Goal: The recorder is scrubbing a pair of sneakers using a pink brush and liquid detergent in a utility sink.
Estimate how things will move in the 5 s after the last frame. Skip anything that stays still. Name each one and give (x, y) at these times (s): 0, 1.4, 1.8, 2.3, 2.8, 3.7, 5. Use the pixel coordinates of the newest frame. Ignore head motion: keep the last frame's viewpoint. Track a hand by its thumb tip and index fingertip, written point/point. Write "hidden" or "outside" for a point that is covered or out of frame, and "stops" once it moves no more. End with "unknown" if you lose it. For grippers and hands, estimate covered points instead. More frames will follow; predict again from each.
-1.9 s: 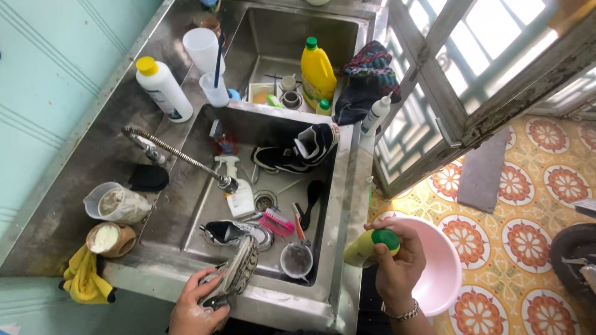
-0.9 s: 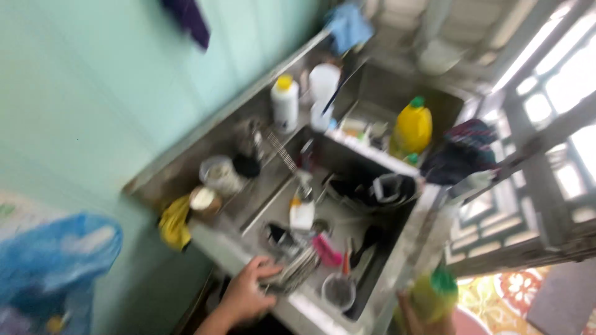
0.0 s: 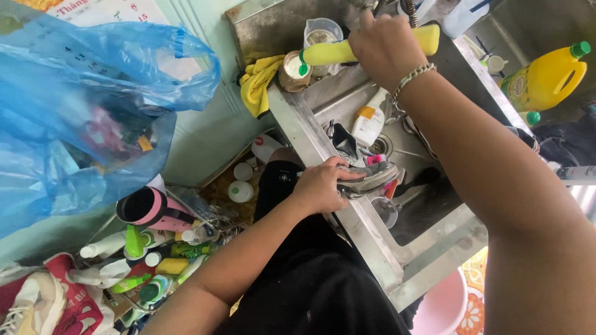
small yellow detergent bottle with green cap: (368, 47) (383, 46) (380, 54) (461, 135) (427, 184) (401, 179) (413, 188)
right hand: (370, 50)/(368, 47) (377, 46)/(380, 49) (386, 58)/(387, 55) (430, 149)/(445, 136) (454, 175)/(438, 172) (439, 168)/(427, 167) (532, 330)/outside

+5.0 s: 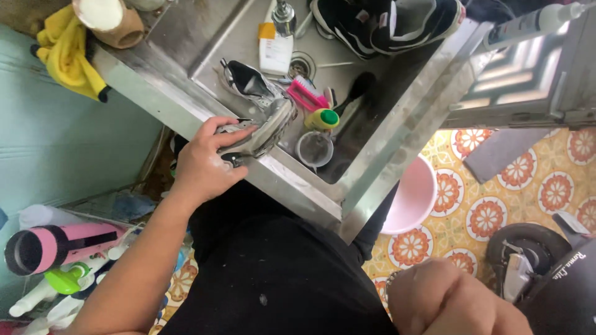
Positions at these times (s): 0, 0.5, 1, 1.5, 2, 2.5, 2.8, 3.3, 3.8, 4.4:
small yellow detergent bottle with green cap: (322, 119) (322, 119) (322, 119) (316, 119) (355, 70) (316, 46) stops
grey and white sneaker: (261, 135) (262, 132) (262, 136) (251, 135) (253, 135) (254, 138) (260, 145) (245, 154) (243, 156) (255, 146)
pink scrub brush: (307, 95) (307, 95) (307, 95) (307, 95) (307, 95) (310, 101) (325, 76) (138, 42) (95, 18) (305, 94)
left hand: (243, 168)/(253, 131) (246, 167)/(258, 128) (248, 169)/(259, 130) (240, 172)/(251, 131) (239, 173)/(249, 132) (242, 179)/(250, 136) (253, 183)/(258, 143) (249, 183)/(255, 144) stops

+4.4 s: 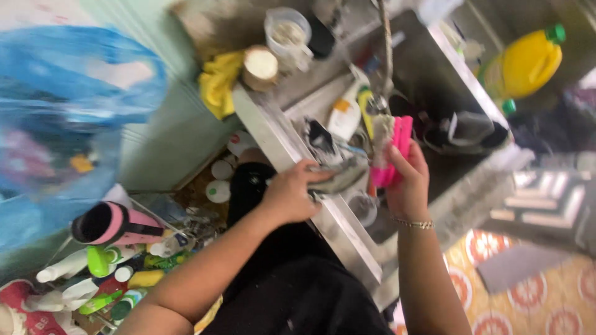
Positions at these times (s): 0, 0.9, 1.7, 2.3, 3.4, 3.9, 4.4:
grey and white sneaker: (335, 178) (376, 208) (372, 204) (372, 207) stops
pink scrub brush: (391, 151) (422, 237) (413, 238) (412, 242) (414, 243) (427, 238) (409, 244)
left hand: (320, 205)/(334, 175) (365, 234)/(387, 211) (370, 236)/(382, 215) (372, 234)/(381, 217) (370, 235)/(383, 218) (371, 241)/(384, 222) (372, 240)/(386, 223)
right hand: (393, 149)/(394, 133) (407, 237)/(426, 224) (401, 242)/(415, 230) (399, 244)/(412, 238) (399, 246)/(413, 241) (408, 241)/(420, 239) (399, 246)/(413, 242)

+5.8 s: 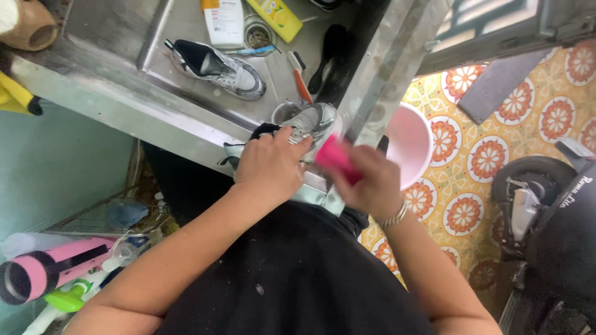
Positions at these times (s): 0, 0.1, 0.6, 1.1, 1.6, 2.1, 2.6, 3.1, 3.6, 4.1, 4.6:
pink scrub brush: (338, 159) (340, 160) (329, 167) (349, 154) (347, 157) (339, 162) (342, 162) (367, 146) (366, 147) (354, 154) (360, 140)
left hand: (303, 168)/(309, 139) (304, 167)/(310, 139) (302, 166)/(309, 136) (300, 164)/(309, 137) (301, 162)/(308, 136) (303, 160)/(309, 136) (301, 163)/(310, 138) (289, 172)/(311, 148) (280, 175)/(306, 157) stops
right hand: (329, 168)/(338, 146) (330, 165)/(339, 147) (326, 170)/(335, 152) (337, 166)/(349, 156) (332, 168)/(342, 140) (331, 168)/(338, 148) (332, 171)/(344, 153) (351, 160)/(366, 151) (353, 158)/(364, 140) (346, 160)/(357, 137) (344, 156)/(358, 137)

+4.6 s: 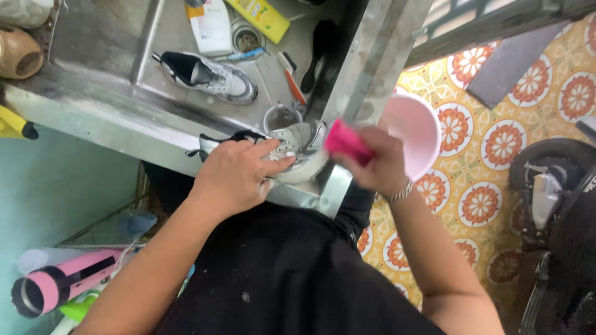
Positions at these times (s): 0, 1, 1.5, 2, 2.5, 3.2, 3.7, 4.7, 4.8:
grey and white sneaker: (271, 152) (273, 149) (276, 145) (271, 144) (273, 142) (248, 130) (201, 119) (239, 124) (241, 126)
pink scrub brush: (348, 142) (350, 145) (338, 158) (335, 155) (348, 137) (353, 108) (329, 118) (283, 139) (293, 126)
left hand: (269, 184)/(292, 161) (272, 181)/(293, 157) (275, 180)/(294, 154) (276, 175)/(292, 146) (280, 174)/(294, 144) (259, 153)/(252, 121) (231, 173)/(155, 116) (273, 176)/(228, 97) (272, 178)/(224, 97)
right hand: (333, 159)/(347, 139) (337, 160)/(348, 141) (330, 167)/(341, 144) (324, 168)/(337, 149) (330, 152)/(349, 149) (332, 117)/(352, 103) (277, 117)/(289, 116) (274, 145)/(286, 125) (279, 137)/(290, 120)

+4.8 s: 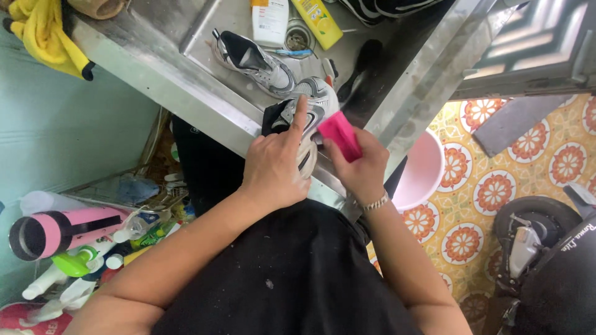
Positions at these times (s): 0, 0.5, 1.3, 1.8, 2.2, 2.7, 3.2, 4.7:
pink scrub brush: (340, 136) (340, 138) (332, 141) (318, 152) (337, 135) (351, 129) (349, 133) (346, 135)
left hand: (308, 178)/(298, 93) (305, 174)/(293, 95) (305, 172)/(294, 95) (308, 172)/(286, 90) (308, 176)/(287, 92) (304, 176)/(291, 94) (303, 176)/(297, 94) (306, 179)/(309, 98)
right hand: (324, 142)/(339, 130) (326, 144)/(341, 133) (321, 148)/(335, 136) (311, 160)/(323, 142) (318, 155)/(331, 139) (332, 138)/(347, 127) (338, 141)/(350, 127) (334, 147)/(347, 130)

